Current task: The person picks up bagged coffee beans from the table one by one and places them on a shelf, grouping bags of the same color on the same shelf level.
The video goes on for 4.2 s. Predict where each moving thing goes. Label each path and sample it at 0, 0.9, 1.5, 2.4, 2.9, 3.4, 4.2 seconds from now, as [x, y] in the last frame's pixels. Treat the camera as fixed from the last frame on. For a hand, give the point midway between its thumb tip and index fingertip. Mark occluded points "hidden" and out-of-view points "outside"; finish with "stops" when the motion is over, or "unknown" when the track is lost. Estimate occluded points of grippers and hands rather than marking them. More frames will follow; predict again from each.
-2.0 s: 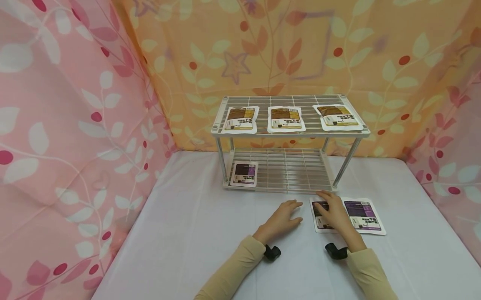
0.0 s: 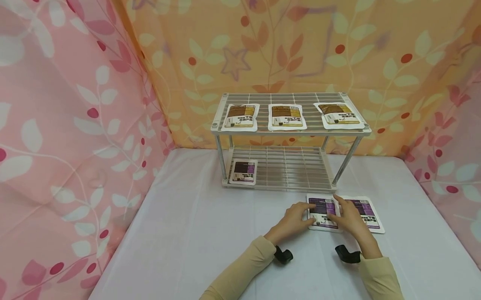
purple and white coffee bag: [323, 212] [312, 203] [304, 197] [292, 192] [285, 188] [281, 183] [278, 175]
left hand: [316, 213] [306, 208] [298, 206] [284, 201] [278, 198] [275, 194] [274, 185]
right hand: [332, 208] [319, 202] [312, 201] [300, 199] [293, 196] [287, 192] [283, 183]

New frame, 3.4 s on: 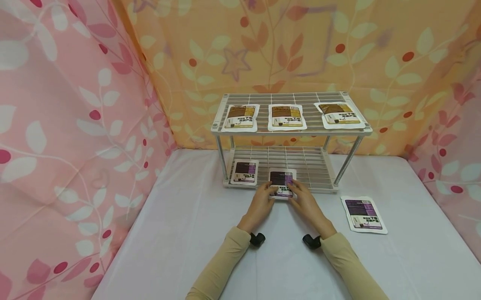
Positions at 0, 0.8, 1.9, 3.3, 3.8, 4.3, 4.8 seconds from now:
purple and white coffee bag: [282, 183] [279, 176] stops
left hand: [276, 194] [275, 185] [276, 182] [297, 193] [306, 200] [316, 206] [325, 213]
right hand: [288, 192] [284, 183] [282, 180] [298, 189] [308, 194] [319, 197] [328, 200]

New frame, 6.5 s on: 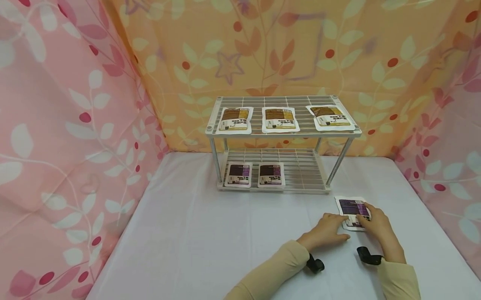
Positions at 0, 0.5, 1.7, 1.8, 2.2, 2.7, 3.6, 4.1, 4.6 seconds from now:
purple and white coffee bag: [353, 213] [352, 214] [342, 208] [341, 207] [337, 206] [331, 204] [321, 200] [317, 196] [313, 189]
left hand: [350, 228] [348, 226] [333, 221] [332, 220] [327, 218] [322, 214] [311, 209] [307, 206] [305, 200]
right hand: [363, 211] [363, 213] [352, 210] [351, 210] [347, 208] [341, 207] [333, 206] [327, 203] [323, 198]

